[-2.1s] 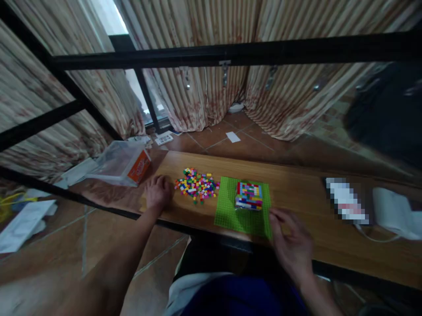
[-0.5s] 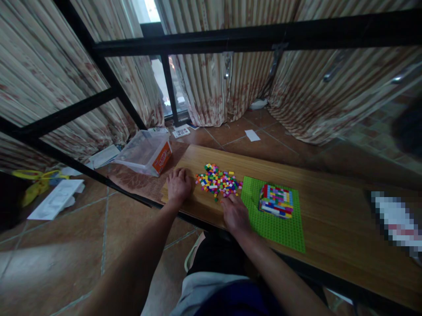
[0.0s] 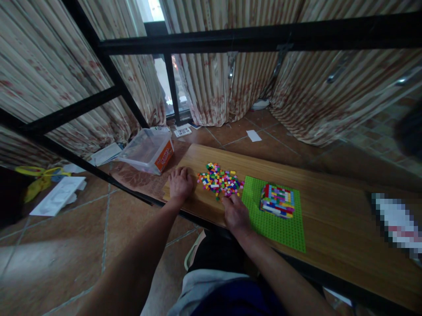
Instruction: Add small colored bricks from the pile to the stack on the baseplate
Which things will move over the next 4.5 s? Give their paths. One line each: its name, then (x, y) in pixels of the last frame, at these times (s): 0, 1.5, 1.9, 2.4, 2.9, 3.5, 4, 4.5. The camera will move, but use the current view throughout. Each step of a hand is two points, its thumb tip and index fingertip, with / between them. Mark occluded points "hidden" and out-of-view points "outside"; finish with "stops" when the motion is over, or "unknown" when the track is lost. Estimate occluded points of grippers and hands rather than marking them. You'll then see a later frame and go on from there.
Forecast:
small light-colored brick: hidden hidden hidden (230, 195) (250, 208) (291, 209) (287, 207) (287, 207)
right hand: (227, 203)/(220, 202) (230, 201)/(224, 198) (228, 201)/(222, 196) (232, 198)/(225, 193) (254, 211)/(247, 208) (293, 208)/(289, 205) (291, 208)/(286, 206) (290, 207)/(287, 205)

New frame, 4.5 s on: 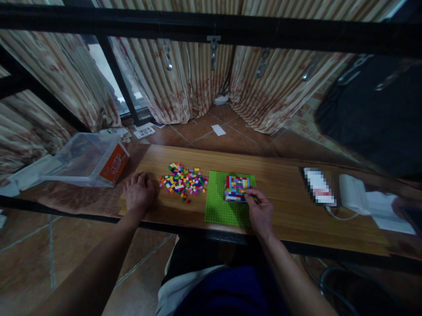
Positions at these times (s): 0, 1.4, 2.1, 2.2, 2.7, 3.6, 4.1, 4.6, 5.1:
small red brick: (189, 201) (187, 203) (204, 214) (208, 213) (224, 206) (243, 194) (241, 192) stops
right hand: (247, 194)/(245, 193) (187, 204)/(186, 205) (206, 215)/(201, 215) (209, 214)/(204, 215) (229, 208)/(223, 206) (247, 197)/(243, 194) (244, 196)/(242, 193) (247, 195)/(244, 192) (243, 191)/(246, 185)

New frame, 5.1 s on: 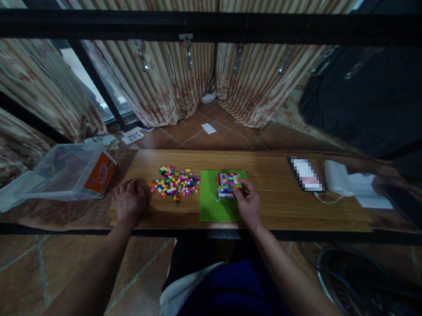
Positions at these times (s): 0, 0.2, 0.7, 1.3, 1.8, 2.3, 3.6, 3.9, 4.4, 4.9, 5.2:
small yellow brick: hidden hidden hidden hidden hidden hidden (188, 192) (189, 194) (209, 203) (232, 189) (230, 189)
right hand: (235, 187)/(238, 181) (235, 187)/(238, 181) (235, 188)/(237, 182) (196, 198)/(190, 197) (188, 198)/(186, 199) (185, 200)/(185, 200) (189, 194)/(185, 197) (190, 195)/(187, 197) (212, 205)/(208, 204) (234, 193)/(232, 192) (231, 192)/(230, 191)

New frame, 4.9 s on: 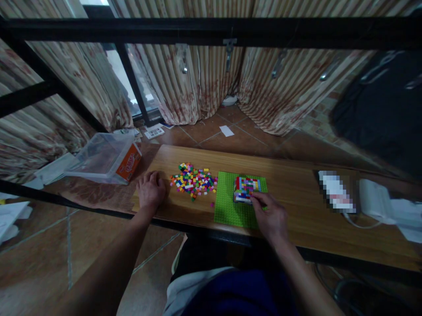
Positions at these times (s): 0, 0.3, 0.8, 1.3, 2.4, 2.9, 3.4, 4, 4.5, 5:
small magenta brick: (213, 205) (213, 205) (213, 205) (213, 205) (211, 206) (210, 206) (244, 193) (249, 191) stops
right hand: (253, 198)/(250, 196) (250, 196)/(248, 196) (251, 194)/(256, 192) (250, 195)/(258, 192) (210, 206)/(208, 209) (212, 208)/(206, 209) (246, 198)/(243, 196) (251, 194)/(249, 191) (253, 192)/(255, 187) (250, 191)/(253, 187)

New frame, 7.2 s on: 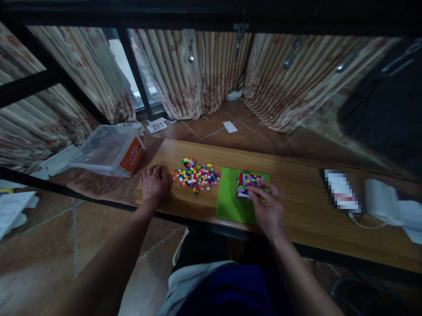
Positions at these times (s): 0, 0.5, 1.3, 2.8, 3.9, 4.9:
small dark green brick: (196, 193) (196, 193) (196, 193) (195, 192) (246, 189) (248, 184)
right hand: (251, 192)/(248, 189) (251, 192)/(249, 188) (252, 188)/(256, 181) (192, 196)/(191, 197) (247, 191)/(245, 190) (249, 187)/(250, 183)

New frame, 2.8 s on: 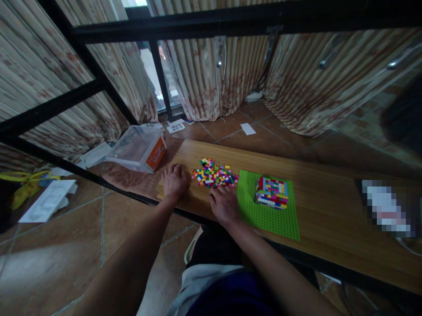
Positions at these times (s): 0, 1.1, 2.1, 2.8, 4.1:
small dark green brick: (212, 192) (265, 193) (268, 188) hidden hidden
right hand: (210, 195)/(209, 197) (268, 195)/(265, 194) (270, 192)/(271, 188) (270, 193)/(270, 191) (226, 191)/(223, 190)

